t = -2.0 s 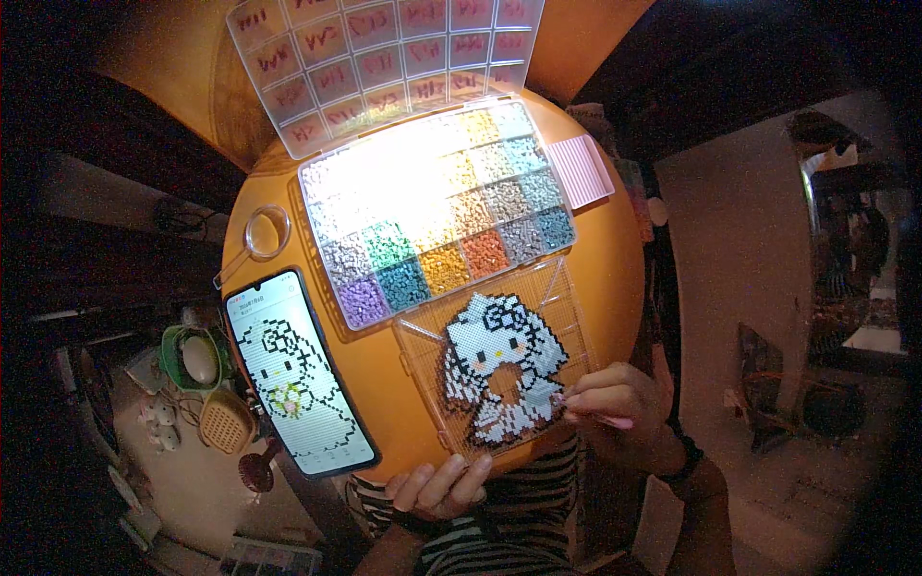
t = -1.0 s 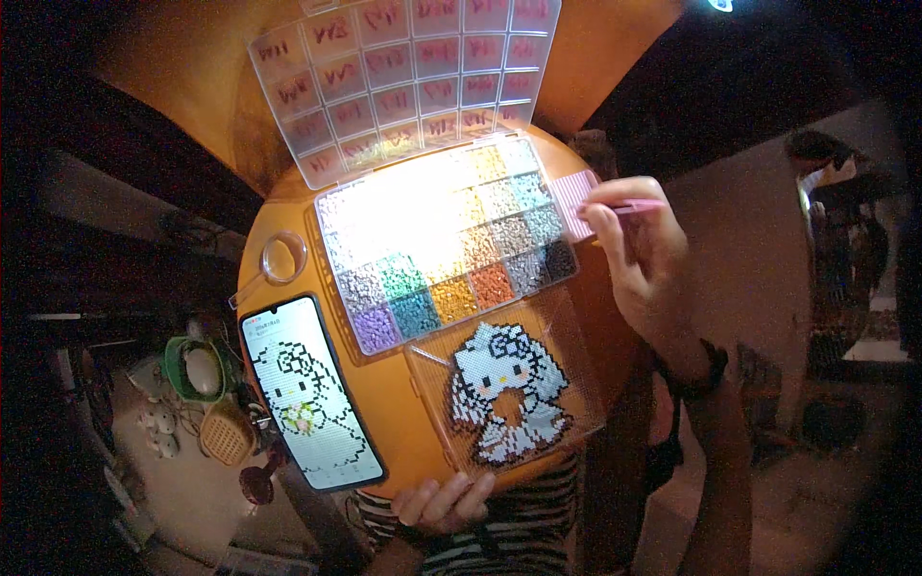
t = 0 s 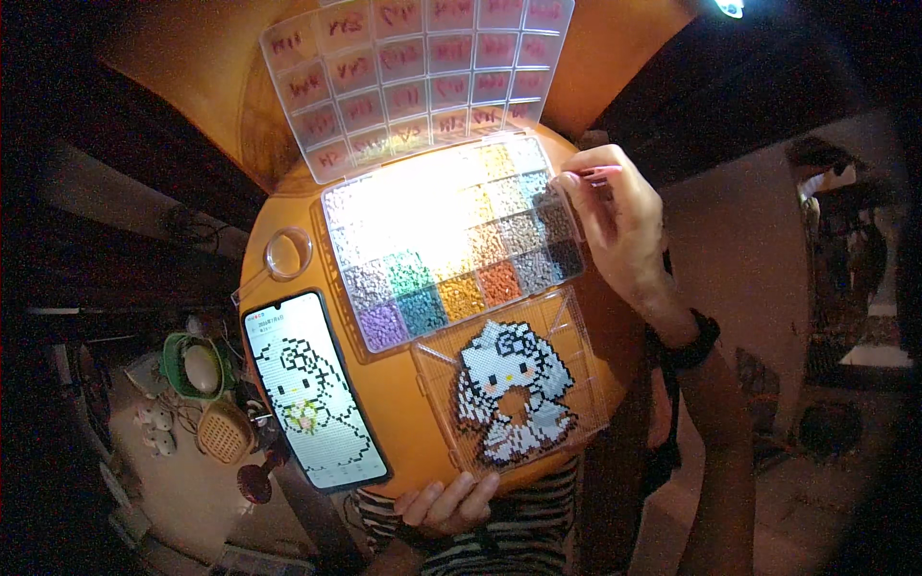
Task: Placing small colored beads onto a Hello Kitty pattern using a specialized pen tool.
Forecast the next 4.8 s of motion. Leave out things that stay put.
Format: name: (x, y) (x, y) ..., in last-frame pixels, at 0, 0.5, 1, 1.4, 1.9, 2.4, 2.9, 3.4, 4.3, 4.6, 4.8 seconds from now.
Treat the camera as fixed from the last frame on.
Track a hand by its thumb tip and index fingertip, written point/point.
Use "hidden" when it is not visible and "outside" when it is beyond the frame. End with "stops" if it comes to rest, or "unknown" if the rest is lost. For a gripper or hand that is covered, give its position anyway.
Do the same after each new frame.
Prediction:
pink bead tweezers: (585, 174) (642, 391) (599, 436) (594, 438) (602, 438) (636, 287) (559, 161) (546, 161) (595, 423) (588, 428) (583, 427)
left hand: (492, 508)/(494, 483) (481, 503)/(487, 482) (479, 505)/(483, 485) (479, 505)/(484, 485) (485, 509)/(489, 487) (478, 512)/(482, 489) (472, 499)/(474, 473) stops
right hand: (570, 180)/(579, 177) (628, 399)/(625, 383) (569, 440)/(578, 428) (565, 435)/(575, 424) (570, 437)/(579, 429) (609, 284)/(613, 277) (540, 170)/(547, 166) (531, 170)/(541, 164) (567, 426)/(577, 413) (560, 427)/(566, 415) (556, 426)/(562, 412)

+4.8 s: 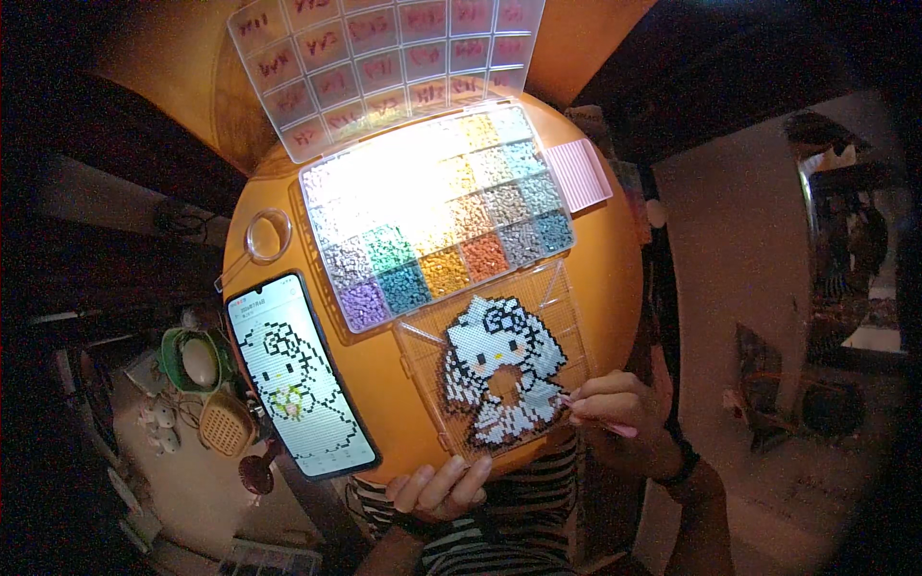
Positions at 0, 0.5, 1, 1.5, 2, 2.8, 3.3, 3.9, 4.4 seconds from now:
pink bead tweezers: (601, 420) (599, 416) (598, 419) (606, 417) (640, 201) (570, 129) (600, 135) (619, 386) (598, 402)
left hand: (483, 492)/(487, 467) (483, 487)/(487, 464) (486, 489)/(490, 463) (488, 492)/(488, 465) (486, 492)/(487, 465) (485, 493)/(485, 465) (486, 493)/(487, 469) (482, 474)/(485, 452) (475, 475)/(482, 453)
right hand: (572, 418)/(580, 406) (569, 414)/(578, 402) (569, 415)/(579, 400) (572, 417)/(583, 406) (610, 200)/(614, 191) (551, 141)/(561, 137) (572, 146)/(583, 140) (592, 393)/(601, 379) (566, 400)/(571, 388)

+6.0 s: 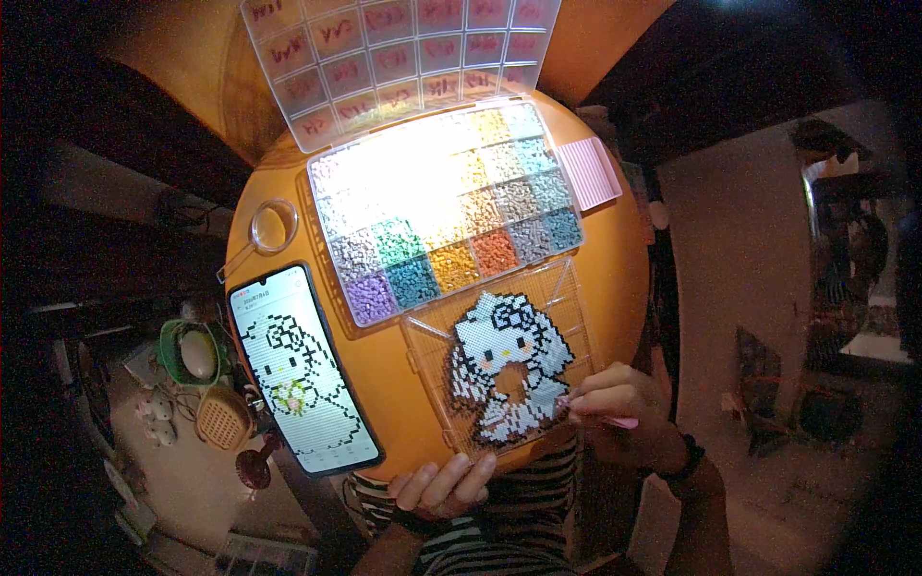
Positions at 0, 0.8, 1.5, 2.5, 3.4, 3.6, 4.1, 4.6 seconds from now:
pink bead tweezers: (602, 416) (639, 242) (579, 151) (583, 142) (604, 423) (601, 423) (596, 422) (623, 416)
right hand: (571, 413)/(579, 405) (641, 270)/(630, 265) (557, 159)/(566, 157) (563, 149)/(570, 147) (573, 424)/(582, 413) (570, 421)/(578, 410) (566, 422)/(575, 412) (590, 417)/(600, 399)

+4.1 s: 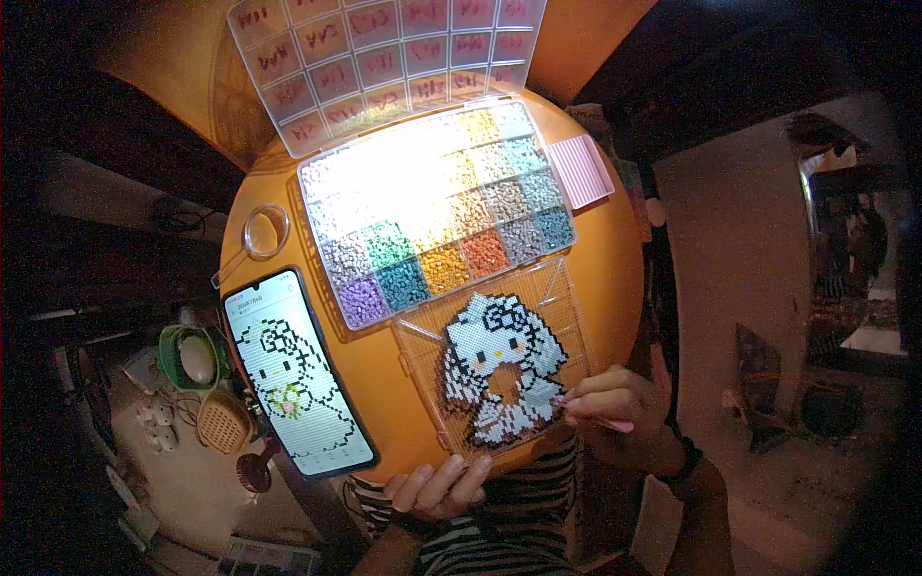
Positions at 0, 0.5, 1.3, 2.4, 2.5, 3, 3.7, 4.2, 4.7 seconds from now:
pink bead tweezers: (598, 418) (625, 411) (579, 131) (573, 133) (574, 133) (571, 132) (592, 135) (635, 380) (619, 388)
right hand: (567, 418)/(576, 407) (591, 412)/(602, 394) (561, 137)/(570, 135) (554, 142)/(565, 137) (555, 143)/(565, 138) (553, 142)/(566, 138) (571, 144)/(585, 140) (612, 393)/(620, 374) (587, 392)/(597, 379)

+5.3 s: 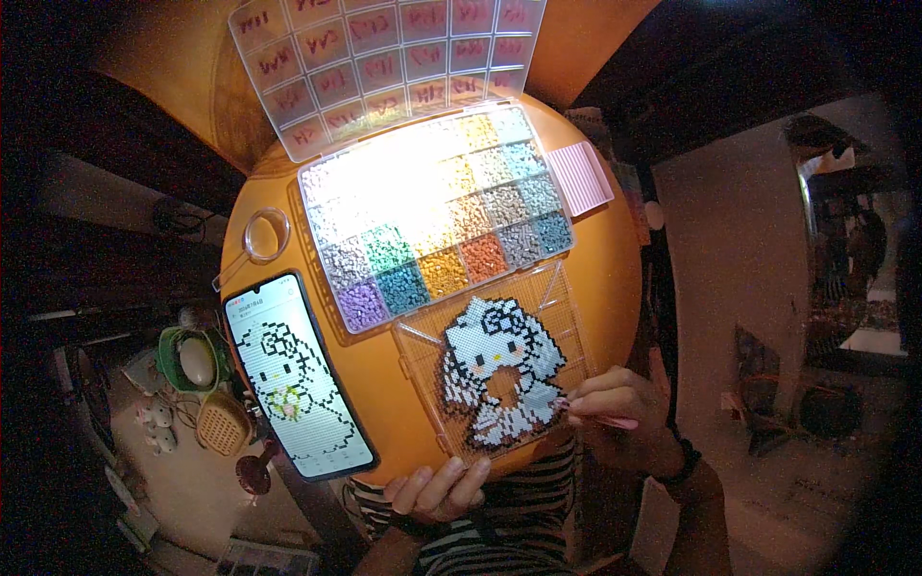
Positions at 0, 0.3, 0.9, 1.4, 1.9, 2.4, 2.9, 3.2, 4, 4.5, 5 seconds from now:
pink bead tweezers: (602, 416) (625, 409) (553, 177) (550, 161) (550, 161) (552, 164) (542, 170) (581, 174) (576, 418) (586, 439) (585, 437)
left hand: (479, 488)/(487, 469) (474, 497)/(479, 472) (454, 503)/(457, 483) (469, 511)/(466, 483) (466, 509)/(465, 485) (466, 509)/(467, 486) (460, 510)/(461, 488) (462, 503)/(467, 484) (455, 483)/(460, 462) (468, 499)/(472, 475) (472, 499)/(474, 476)
right hand: (570, 415)/(579, 406) (586, 408)/(591, 395) (533, 182)/(536, 176) (533, 171)/(543, 170) (532, 170)/(540, 167) (532, 174)/(543, 171) (522, 179)/(532, 178) (554, 182)/(560, 181) (547, 420)/(555, 405) (558, 434)/(564, 422) (557, 432)/(565, 419)

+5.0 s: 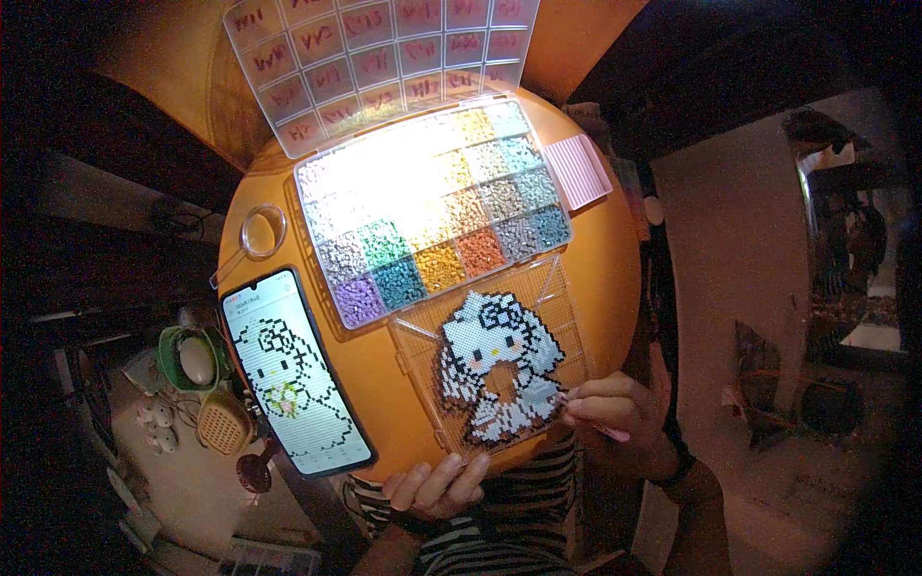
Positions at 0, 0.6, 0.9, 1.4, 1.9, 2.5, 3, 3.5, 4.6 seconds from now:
pink bead tweezers: (596, 423) (638, 379) (619, 189) (556, 157) (556, 150) stops
left hand: (480, 492)/(482, 468) (465, 500)/(469, 479) (470, 498)/(474, 473) stops
right hand: (567, 419)/(577, 405) (602, 384)/(609, 358) (598, 185)/(598, 184) (537, 167)/(546, 163) (538, 159)/(550, 156) stops

